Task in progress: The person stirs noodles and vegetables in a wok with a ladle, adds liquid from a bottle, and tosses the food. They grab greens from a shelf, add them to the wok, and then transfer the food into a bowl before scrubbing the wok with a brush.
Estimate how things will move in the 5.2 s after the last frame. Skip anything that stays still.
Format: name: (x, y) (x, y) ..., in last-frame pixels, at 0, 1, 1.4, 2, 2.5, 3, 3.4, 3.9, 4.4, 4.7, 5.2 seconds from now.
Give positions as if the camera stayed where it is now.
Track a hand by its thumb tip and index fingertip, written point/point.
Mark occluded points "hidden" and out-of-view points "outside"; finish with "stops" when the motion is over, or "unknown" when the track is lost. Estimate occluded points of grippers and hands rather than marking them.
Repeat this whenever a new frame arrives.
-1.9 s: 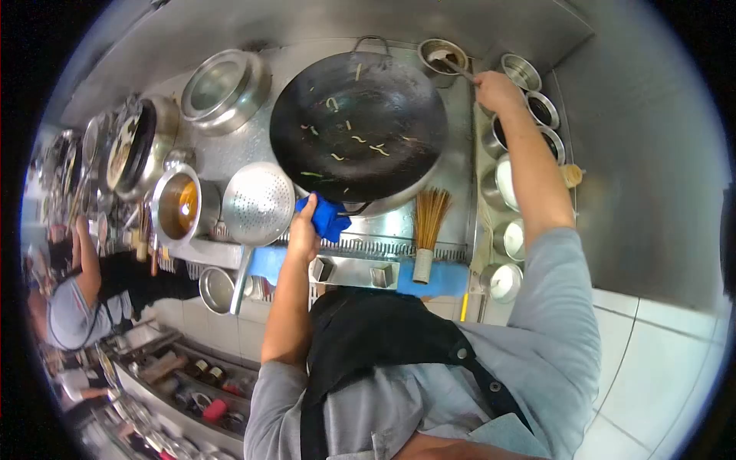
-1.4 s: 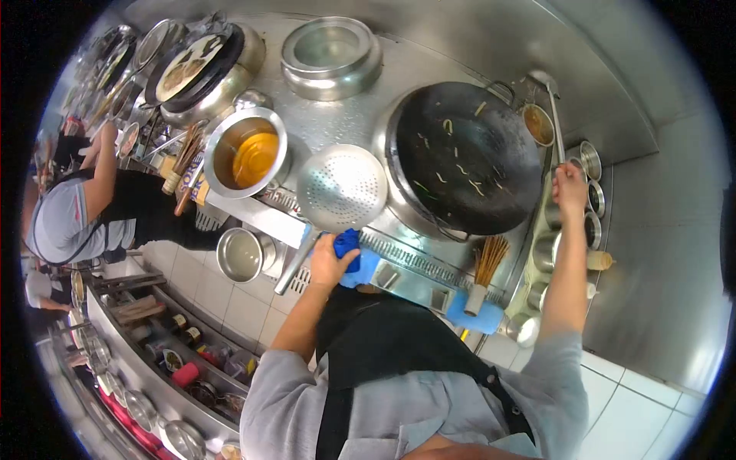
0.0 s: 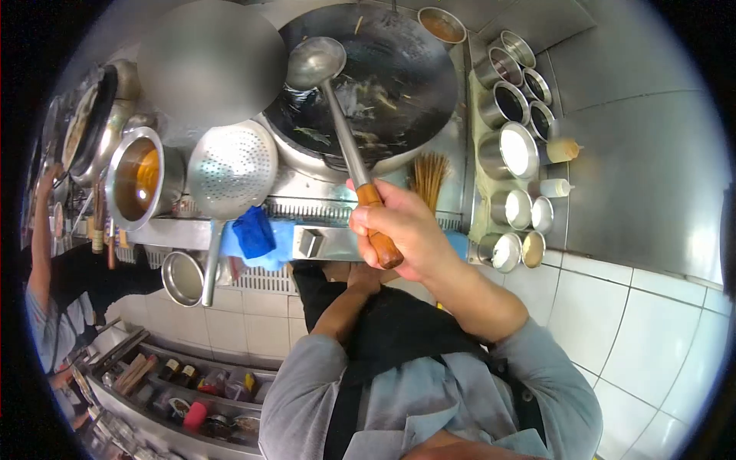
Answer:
large black wok: (366, 83) (366, 83) (366, 83) (366, 83) (366, 83) (354, 81) (354, 77) stops
long steel ladle with wooden grip: (344, 136) (191, 40) (161, 60) (372, 97) (467, 228) (454, 213) stops
dark blue cloth: (253, 232) (253, 232) (253, 232) (257, 230) (304, 221) (338, 166) (338, 165) (341, 165) (351, 168) (353, 168) (290, 222)
bamboo wok brush: (428, 184) (428, 184) (428, 184) (428, 184) (428, 184) (434, 216) (333, 76) (341, 46) (349, 42) (380, 98) (386, 84)
left hand: (377, 271)/(371, 255) (178, 299)/(192, 289) (201, 294)/(192, 283) (259, 235)/(238, 223) (295, 207)/(309, 200) (332, 150)/(332, 152) (333, 151)/(335, 153) (334, 151)/(339, 154) (345, 158)/(349, 161) (345, 151)/(347, 152) (273, 217)/(279, 206)
right hand: (359, 204)/(343, 187) (204, 83)/(216, 60) (176, 77)/(172, 84) (379, 195)/(387, 161) (454, 294)/(470, 272) (444, 250)/(445, 225) (355, 100)/(356, 73) (340, 79)/(353, 54) (350, 72)/(360, 44) (409, 118)/(400, 87) (420, 113)/(406, 82)

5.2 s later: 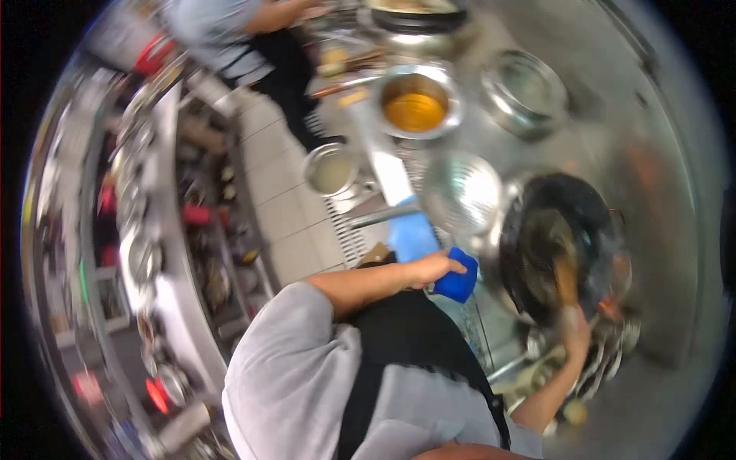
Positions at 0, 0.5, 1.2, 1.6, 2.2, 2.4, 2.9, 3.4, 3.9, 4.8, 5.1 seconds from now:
dark blue cloth: (459, 276) (405, 258) (481, 300) (511, 302) (510, 299) (510, 299) (476, 277) (491, 296) (514, 301) (479, 279) (489, 297)
bamboo wok brush: (566, 282) (578, 270) (556, 226) (548, 266) (552, 246) (567, 298) (553, 286) (564, 295) (565, 270) (557, 287) (545, 238)
left hand: (462, 265)/(465, 262) (407, 248)/(412, 241) (490, 271)/(488, 282) (521, 289)/(515, 293) (518, 290)/(515, 292) (520, 288)/(514, 293) (485, 262)/(483, 267) (503, 273)/(498, 290) (521, 293)/(517, 295) (489, 261)/(488, 265) (500, 272)/(498, 287)
right hand: (560, 317)/(574, 296) (572, 298)/(577, 287) (543, 257)/(563, 245) (551, 297)/(558, 282) (541, 280)/(557, 261) (559, 324)/(578, 311) (552, 311)/(569, 292) (557, 323)/(572, 310) (561, 300)/(573, 285) (553, 318)/(567, 300) (535, 275)/(552, 261)

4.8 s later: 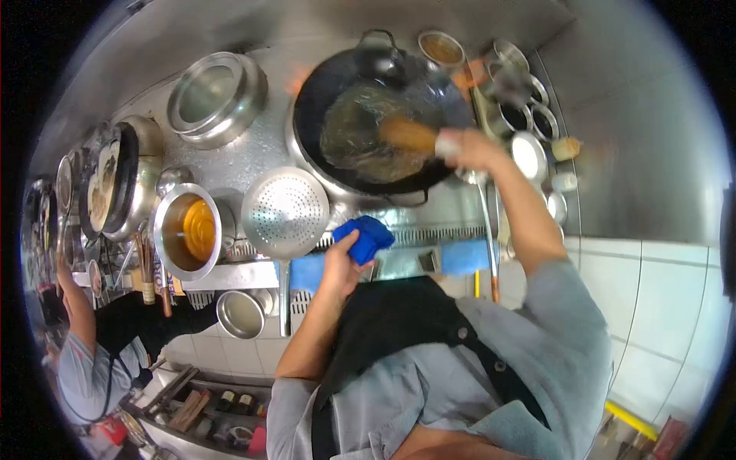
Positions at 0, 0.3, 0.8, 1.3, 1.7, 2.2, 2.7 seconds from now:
large black wok: (383, 120) (383, 120) (391, 126) (400, 143) (413, 141) (456, 129) (387, 131)
long steel ladle with wooden grip: (488, 228) (488, 228) (497, 231) (502, 233) (520, 234) (506, 214) (530, 228)
dark blue cloth: (366, 238) (387, 234) (404, 203) (410, 225) (403, 226) (423, 223) (376, 202)
bamboo wok brush: (415, 136) (353, 137) (479, 171) (452, 222) stops
left hand: (350, 222)/(356, 220) (364, 216)/(383, 216) (400, 181)/(402, 188) (406, 215)/(406, 216) (405, 219)/(397, 216) (427, 225)/(414, 201) (375, 195)/(366, 194)
right hand: (444, 160)/(432, 132) (384, 172)/(378, 142) (478, 222)/(499, 199) (490, 276)/(497, 269) (505, 288)/(505, 283) (492, 267)/(492, 259) (500, 288)/(501, 284)

